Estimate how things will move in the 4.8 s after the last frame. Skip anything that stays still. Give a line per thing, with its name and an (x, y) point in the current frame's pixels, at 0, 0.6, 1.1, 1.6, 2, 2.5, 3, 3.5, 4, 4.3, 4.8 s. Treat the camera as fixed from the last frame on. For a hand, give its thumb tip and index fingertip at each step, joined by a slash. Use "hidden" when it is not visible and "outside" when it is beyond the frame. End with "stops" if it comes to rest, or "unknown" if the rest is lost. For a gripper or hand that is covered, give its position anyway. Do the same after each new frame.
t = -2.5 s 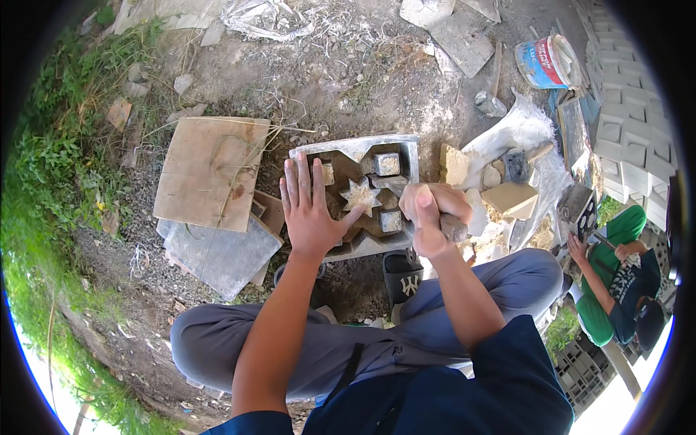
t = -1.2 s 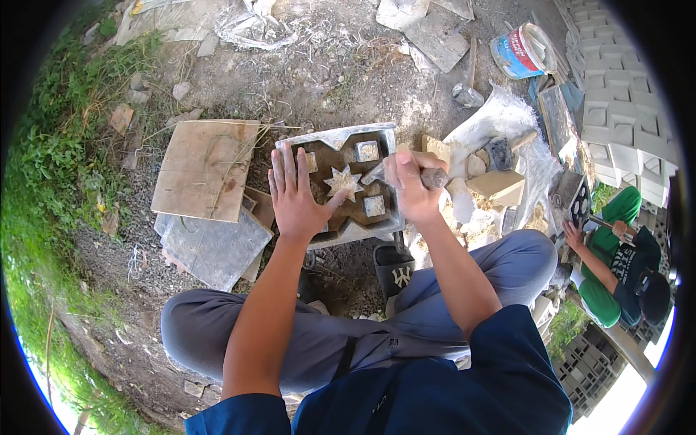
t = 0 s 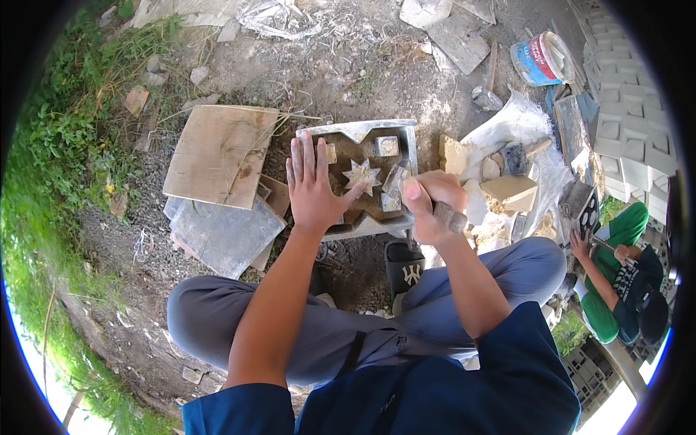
metal chisel scraper: (425, 200) (422, 182) (434, 183) (440, 230) (428, 210) (420, 220) (417, 217) (417, 217) (421, 209) (433, 235) (436, 234)
right hand: (396, 177)/(411, 202) (398, 174)/(413, 191) (440, 176)/(429, 186) (520, 249)/(460, 241) (460, 213)/(444, 225) (451, 225)/(437, 232) (450, 204)/(437, 228) (476, 217)/(442, 231) (442, 195)/(438, 226) (454, 203)/(438, 234) (452, 212)/(439, 239)

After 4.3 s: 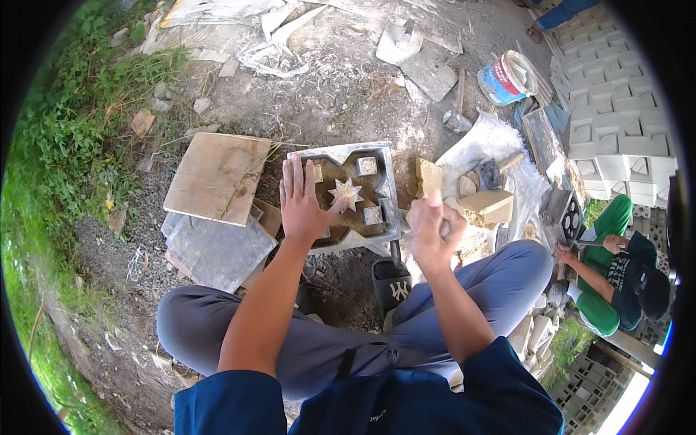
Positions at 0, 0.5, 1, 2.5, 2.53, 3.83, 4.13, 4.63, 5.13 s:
right hand: (431, 193)/(422, 228) (432, 203)/(423, 234) (437, 198)/(426, 230) (418, 196)/(419, 223) (417, 200)/(419, 227) (437, 204)/(428, 233) (434, 210)/(421, 234) (434, 211)/(423, 237) (425, 214)/(419, 237)

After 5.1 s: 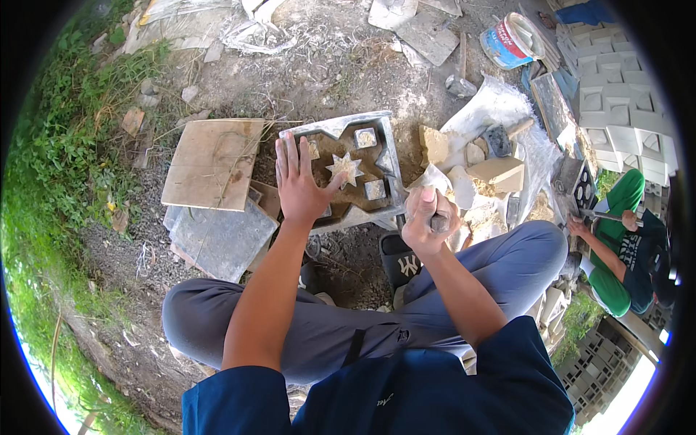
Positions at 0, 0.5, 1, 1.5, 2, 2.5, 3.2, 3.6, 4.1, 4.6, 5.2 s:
metal chisel scraper: (414, 212) (427, 205) (415, 223) (399, 218) (398, 217) (401, 211) (402, 225) (396, 222) (394, 218) (398, 219) (403, 225)
right hand: (420, 191)/(417, 215) (450, 193)/(439, 213) (484, 238)/(452, 253) (429, 226)/(431, 247) (431, 233)/(427, 255) (429, 230)/(425, 247) (428, 238)/(423, 255) (421, 232)/(422, 253) (423, 229)/(427, 251) (427, 229)/(427, 248) (426, 233)/(426, 251)

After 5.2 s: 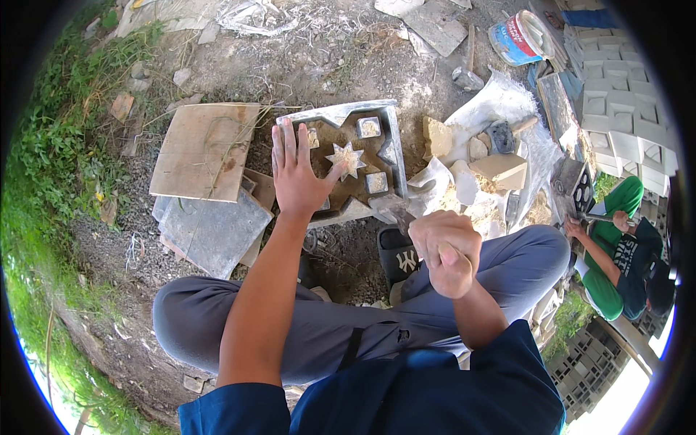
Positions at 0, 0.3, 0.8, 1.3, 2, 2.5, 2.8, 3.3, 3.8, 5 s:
metal chisel scraper: (411, 225) (410, 219) (403, 215) (408, 216) (387, 184) (374, 200) (380, 209) stops
right hand: (438, 237)/(432, 252) (433, 227)/(431, 247) (438, 230)/(425, 247) (466, 230)/(432, 243) (443, 183)/(404, 188) (385, 209)/(390, 223) (416, 224)/(402, 234) (431, 221)/(408, 231) (427, 226)/(408, 233) (389, 232)/(399, 241)

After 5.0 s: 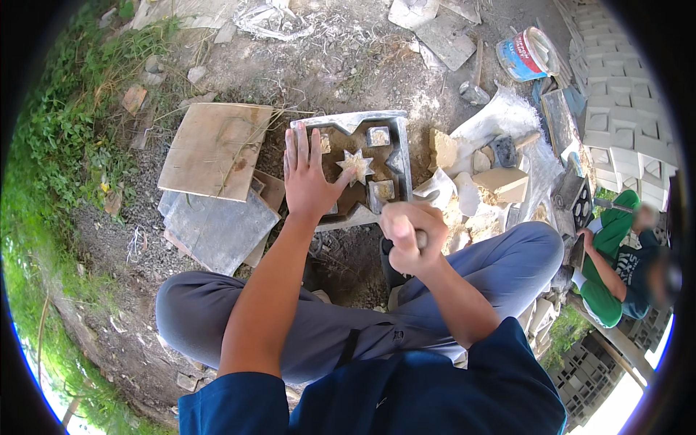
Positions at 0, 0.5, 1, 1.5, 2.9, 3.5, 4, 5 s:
metal chisel scraper: (397, 213) (404, 223) (449, 230) (421, 230) (419, 220) (422, 230) (424, 231) (420, 217)
right hand: (403, 236)/(410, 245) (422, 240)/(422, 253) (532, 248)/(489, 267) (458, 260)/(449, 263) (430, 240)/(434, 263) (443, 262)/(442, 275) (435, 249)/(437, 268) (406, 212)/(417, 236)

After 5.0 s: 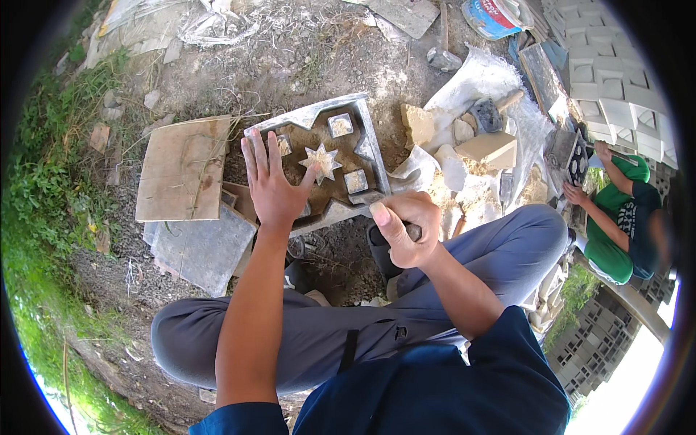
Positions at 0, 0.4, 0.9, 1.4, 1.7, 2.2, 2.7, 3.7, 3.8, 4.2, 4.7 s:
metal chisel scraper: (386, 213) (432, 224) (425, 205) (401, 200) (403, 211) (409, 198) (406, 200) (404, 203) (408, 211) (404, 198) (401, 194)
right hand: (368, 212)/(388, 234) (502, 214)/(465, 234) (450, 174)/(428, 199) (414, 190)/(409, 218) (424, 207)/(410, 221) (426, 174)/(420, 207) (413, 170)/(407, 203) (408, 175)/(411, 204) (414, 180)/(414, 207) (403, 161)/(405, 194) (407, 161)/(402, 197)

